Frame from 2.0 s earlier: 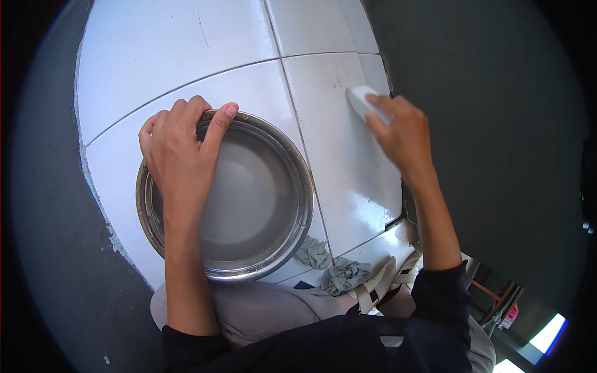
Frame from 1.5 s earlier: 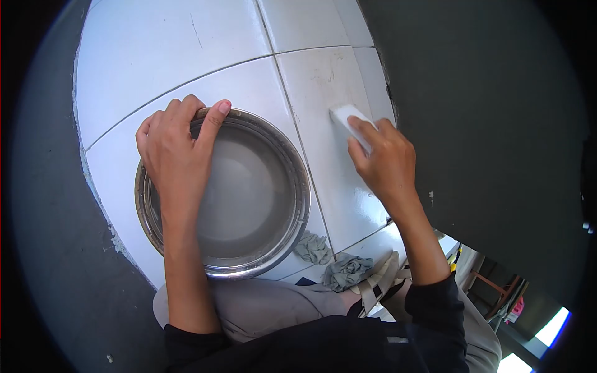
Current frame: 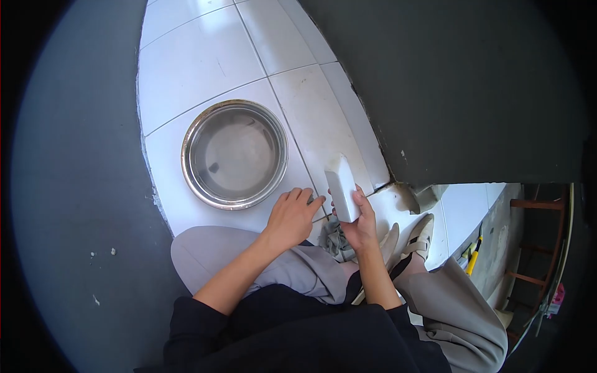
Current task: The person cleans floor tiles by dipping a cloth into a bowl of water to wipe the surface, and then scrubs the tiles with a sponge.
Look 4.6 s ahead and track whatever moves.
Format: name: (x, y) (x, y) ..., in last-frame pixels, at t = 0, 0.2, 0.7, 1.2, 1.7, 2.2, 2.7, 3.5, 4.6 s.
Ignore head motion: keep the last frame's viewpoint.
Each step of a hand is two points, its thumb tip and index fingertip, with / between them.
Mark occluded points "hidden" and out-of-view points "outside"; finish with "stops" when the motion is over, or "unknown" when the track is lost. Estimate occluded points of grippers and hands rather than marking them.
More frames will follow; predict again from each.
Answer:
white sponge block: (342, 189) (336, 190) (256, 172) (241, 168) (294, 188) (290, 216) stops
small grey cloth: (312, 200) (310, 210) (184, 180) (177, 172) (180, 171) (187, 171) (198, 164) (239, 146) hidden
left hand: (308, 213)/(319, 202) (301, 215)/(310, 204) (172, 183)/(174, 162) (163, 174)/(163, 158) (164, 173)/(165, 159) (172, 173)/(173, 157) (187, 167)/(186, 150) (159, 114)/(163, 110) (153, 116)/(158, 112)
right hand: (353, 193)/(346, 180) (338, 199)/(341, 176) (272, 187)/(265, 165) (257, 174)/(246, 160) (291, 209)/(303, 172) (284, 220)/(294, 203) (312, 207)/(327, 178) (240, 157)/(232, 150) (218, 149)/(227, 148)

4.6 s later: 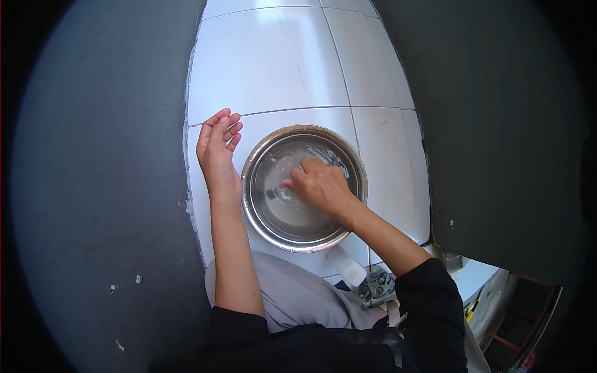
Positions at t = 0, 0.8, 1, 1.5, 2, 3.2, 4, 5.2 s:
small grey cloth: hidden hidden hidden (406, 93) (393, 97) (369, 175) (389, 92) (380, 108)
right hand: (292, 180)/(303, 181) (287, 190)/(298, 193) (290, 184)/(304, 191) (399, 91)/(405, 84) (388, 102)/(392, 89) (382, 192)/(367, 181) (398, 98)/(388, 91) (389, 115)/(379, 105)

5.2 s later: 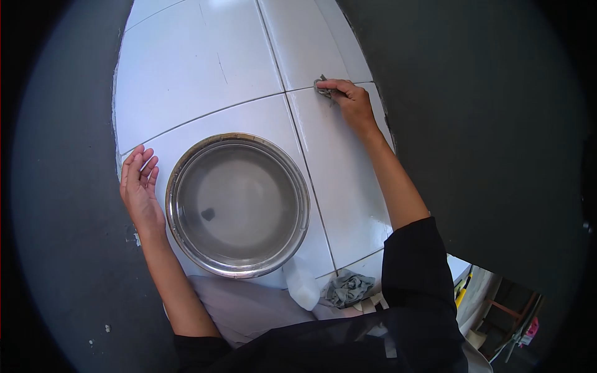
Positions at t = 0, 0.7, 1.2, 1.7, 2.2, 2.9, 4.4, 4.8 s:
small grey cloth: (324, 88) (341, 215) (346, 222) (225, 202) (227, 199) hidden (231, 195) hidden
right hand: (336, 95)/(321, 85) (356, 225)/(340, 221) (357, 217)/(343, 196) (232, 218)/(223, 209) (230, 210)/(225, 204) (219, 203)/(224, 201) (230, 214)/(219, 206) (217, 201)/(235, 202)

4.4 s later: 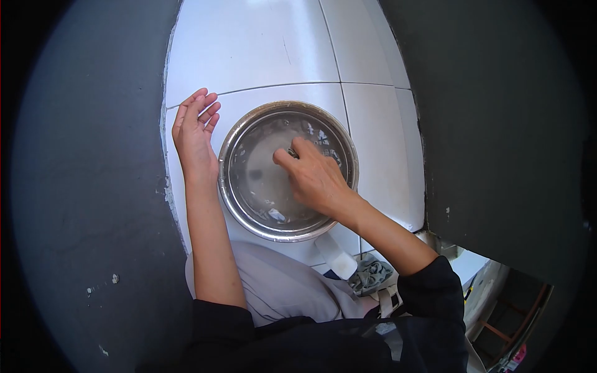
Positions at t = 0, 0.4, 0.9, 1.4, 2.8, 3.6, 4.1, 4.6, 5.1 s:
small grey cloth: (293, 153) hidden hidden hidden (351, 38) (298, 31) (206, 110) (363, 52) (194, 99)
left hand: (199, 96)/(205, 89) (200, 96)/(204, 91) (199, 96)/(203, 91) (197, 98)/(203, 92) (194, 94)/(201, 91) (168, 100)/(174, 96) (176, 100)/(182, 96) (251, 104)/(249, 102) (251, 113)/(256, 120)
right hand: (287, 172)/(280, 161) (280, 155)/(296, 160) (276, 156)/(296, 165) (275, 162)/(291, 169) (347, 40)/(353, 25) (298, 33)/(296, 20) (214, 109)/(205, 102) (361, 57)/(364, 48) (211, 102)/(201, 104)

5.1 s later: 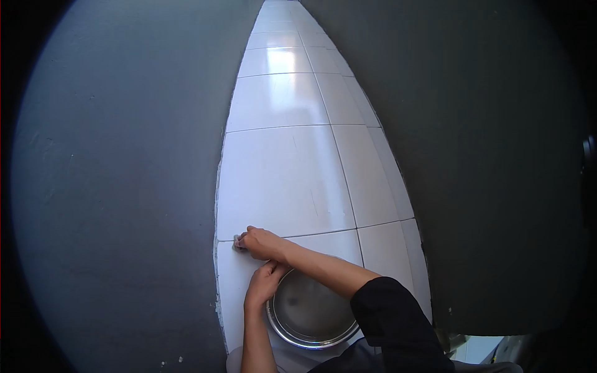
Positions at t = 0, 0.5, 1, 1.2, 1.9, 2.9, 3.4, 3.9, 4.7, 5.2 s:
small grey cloth: (240, 242) (380, 178) (364, 172) (348, 166) (240, 239) (260, 160) (240, 240) (370, 249) (402, 255) (415, 317)
left hand: (284, 262)/(288, 265) (290, 264)/(291, 266) (292, 265)/(292, 265) (292, 265)/(293, 266) (292, 270)/(292, 264) (291, 268)/(290, 262) (285, 268)/(285, 262) (284, 260)/(287, 260) (278, 254)/(284, 254) (267, 253)/(273, 251)
right hand: (253, 246)/(245, 245) (377, 186)/(381, 175) (352, 182)/(364, 168) (333, 176)/(343, 160) (253, 239)/(244, 239) (263, 175)/(253, 161) (258, 241)/(242, 248) (385, 257)/(368, 254) (412, 264)/(403, 258) (421, 323)/(416, 316)

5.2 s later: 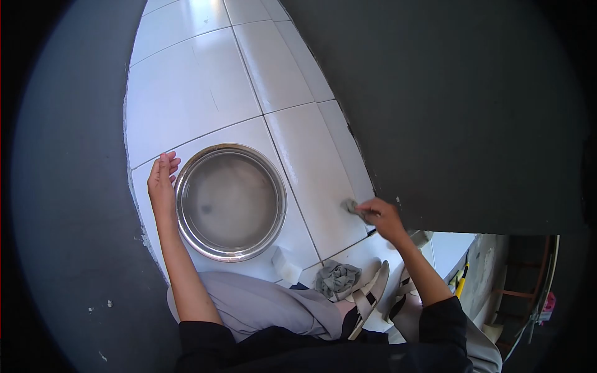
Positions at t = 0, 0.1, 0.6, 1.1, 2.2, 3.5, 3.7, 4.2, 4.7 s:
small grey cloth: (356, 210) (346, 175) (277, 155) (322, 243) (230, 182) (223, 185) (217, 192) (232, 187) hidden
left hand: (161, 154)/(174, 154) (161, 153)/(174, 153) (161, 150)/(173, 151) (153, 153)/(167, 152) (148, 151)/(165, 149) stops
right hand: (366, 217)/(358, 208) (354, 182)/(345, 171) (298, 160)/(281, 155) (338, 246)/(326, 240) (222, 184)/(227, 183) (216, 192)/(219, 187) (222, 206)/(211, 190) (232, 200)/(226, 196) (215, 198)/(230, 200)

